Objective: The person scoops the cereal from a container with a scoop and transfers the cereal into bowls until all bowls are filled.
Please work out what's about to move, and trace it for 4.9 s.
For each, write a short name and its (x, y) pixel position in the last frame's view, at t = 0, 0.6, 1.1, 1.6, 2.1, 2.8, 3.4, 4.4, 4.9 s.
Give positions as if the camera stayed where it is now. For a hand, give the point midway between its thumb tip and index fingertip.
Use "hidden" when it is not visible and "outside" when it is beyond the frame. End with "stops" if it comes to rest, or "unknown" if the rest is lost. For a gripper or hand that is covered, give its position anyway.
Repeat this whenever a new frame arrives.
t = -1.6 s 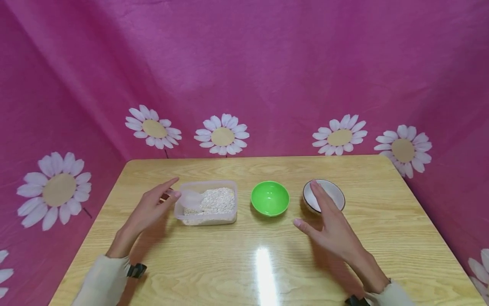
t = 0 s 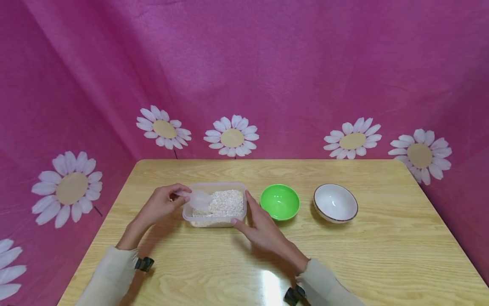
translucent plastic scoop: (196, 199) (196, 199) (197, 199) (196, 199) (195, 193) (197, 187) (210, 184) (245, 184) (257, 188)
left hand: (195, 194) (194, 194) (196, 194) (193, 195) (189, 190) (192, 185) (205, 183) (240, 181) (251, 184)
right hand: (243, 201) (244, 199) (244, 199) (244, 199) (244, 199) (275, 188) (292, 195) (293, 203) (293, 201)

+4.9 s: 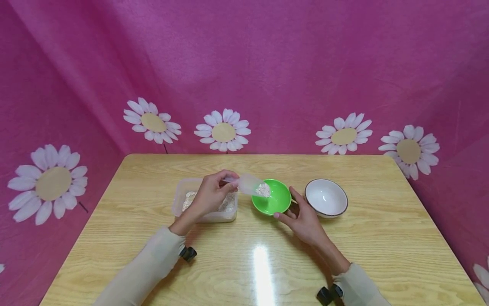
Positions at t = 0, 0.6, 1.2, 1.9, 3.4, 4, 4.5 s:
translucent plastic scoop: (248, 184) (254, 186) (254, 186) (194, 179) (198, 191) (197, 190) (189, 188)
left hand: (242, 180) (252, 181) (249, 180) (187, 177) (197, 186) (196, 186) (185, 184)
right hand: (285, 197) (284, 197) (285, 197) (251, 193) (235, 198) (235, 197) unknown

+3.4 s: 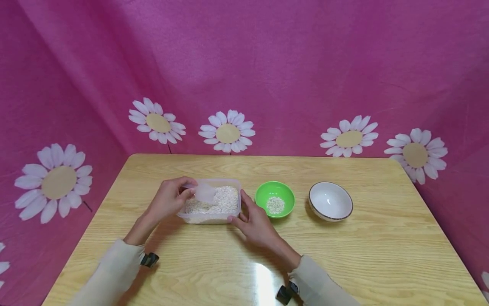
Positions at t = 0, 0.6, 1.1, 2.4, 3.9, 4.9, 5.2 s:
translucent plastic scoop: (202, 192) (201, 191) (193, 189) (209, 180) (255, 183) (259, 184) (254, 180)
left hand: (201, 187) (200, 187) (189, 185) (205, 177) (251, 178) (255, 176) (249, 175)

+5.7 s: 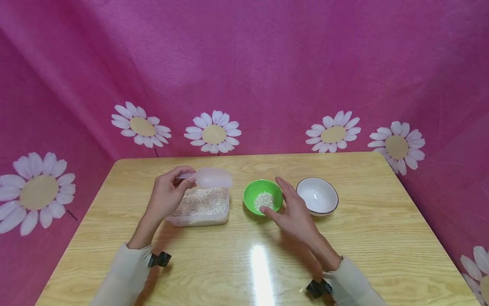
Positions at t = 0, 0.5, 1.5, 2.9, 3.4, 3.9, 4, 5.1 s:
translucent plastic scoop: (207, 178) (180, 184) (172, 191) (193, 197) (190, 195) (181, 192) (179, 191) (202, 179)
left hand: (201, 175) (174, 183) (166, 188) (192, 193) (189, 192) (178, 189) (175, 189) (197, 177)
right hand: (271, 191) (248, 189) (225, 200) (226, 199) (226, 199) (229, 197) (232, 196) (275, 188)

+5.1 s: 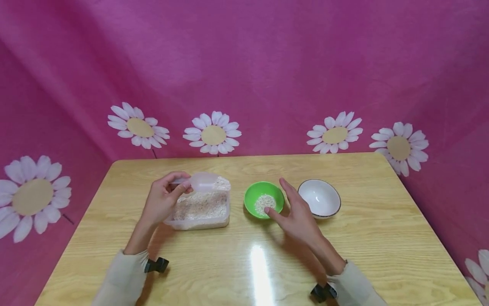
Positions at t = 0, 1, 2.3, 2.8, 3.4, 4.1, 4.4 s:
translucent plastic scoop: (202, 181) (236, 183) (239, 182) (194, 187) (170, 195) (178, 204) (184, 204)
left hand: (196, 179) (232, 179) (232, 178) (190, 184) (165, 191) (177, 198) (183, 198)
right hand: (276, 191) (277, 201) (278, 196) (261, 191) (235, 199) (227, 203) (225, 203)

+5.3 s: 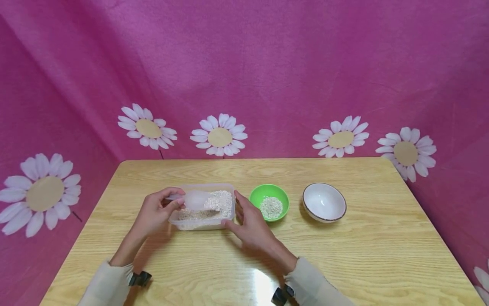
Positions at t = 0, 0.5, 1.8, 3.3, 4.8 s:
translucent plastic scoop: (193, 200) (188, 195) (218, 186) (253, 190) (186, 188)
left hand: (190, 196) (184, 192) (212, 183) (251, 186) (182, 186)
right hand: (232, 202) (234, 201) (258, 196) (281, 202) (253, 196)

